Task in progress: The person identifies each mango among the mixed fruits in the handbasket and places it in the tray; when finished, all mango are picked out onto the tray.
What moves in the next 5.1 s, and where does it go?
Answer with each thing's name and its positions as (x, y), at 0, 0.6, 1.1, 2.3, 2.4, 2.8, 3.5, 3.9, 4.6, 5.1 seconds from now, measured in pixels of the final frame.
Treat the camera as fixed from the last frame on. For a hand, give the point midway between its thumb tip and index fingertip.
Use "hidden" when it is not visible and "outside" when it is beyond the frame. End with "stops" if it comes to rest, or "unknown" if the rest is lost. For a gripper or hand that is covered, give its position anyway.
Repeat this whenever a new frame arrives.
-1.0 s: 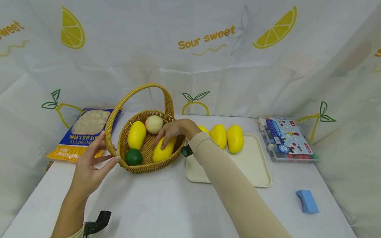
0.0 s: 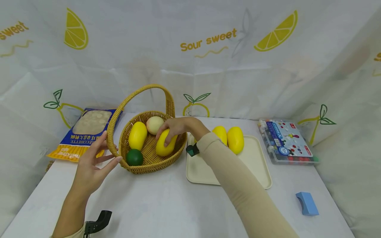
yellow mango: (166, 143) (172, 134) (188, 125) (253, 128) (255, 130) (256, 133) (252, 141) stops
right hand: (164, 143) (171, 134) (188, 125) (260, 125) (261, 128) (259, 134) (254, 144) (254, 147) (259, 142) (256, 138)

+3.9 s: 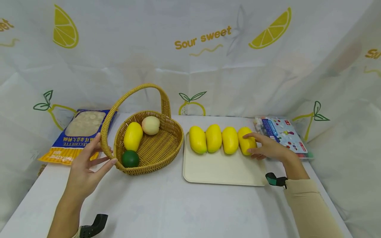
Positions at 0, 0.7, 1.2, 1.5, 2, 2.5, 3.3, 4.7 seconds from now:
right hand: (250, 145) (255, 140) (252, 136) (243, 135) (220, 131) (196, 130) (160, 127) (134, 129)

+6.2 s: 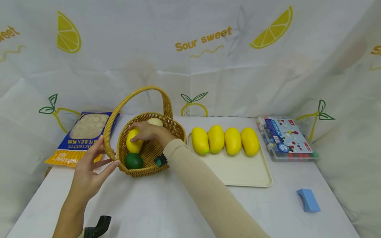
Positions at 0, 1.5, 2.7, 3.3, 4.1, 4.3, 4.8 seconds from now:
yellow mango: (135, 140) (154, 129) (212, 126) (228, 146) (218, 164) (216, 167) (215, 168)
right hand: (132, 135) (149, 125) (213, 118) (228, 141) (218, 158) (216, 161) (216, 164)

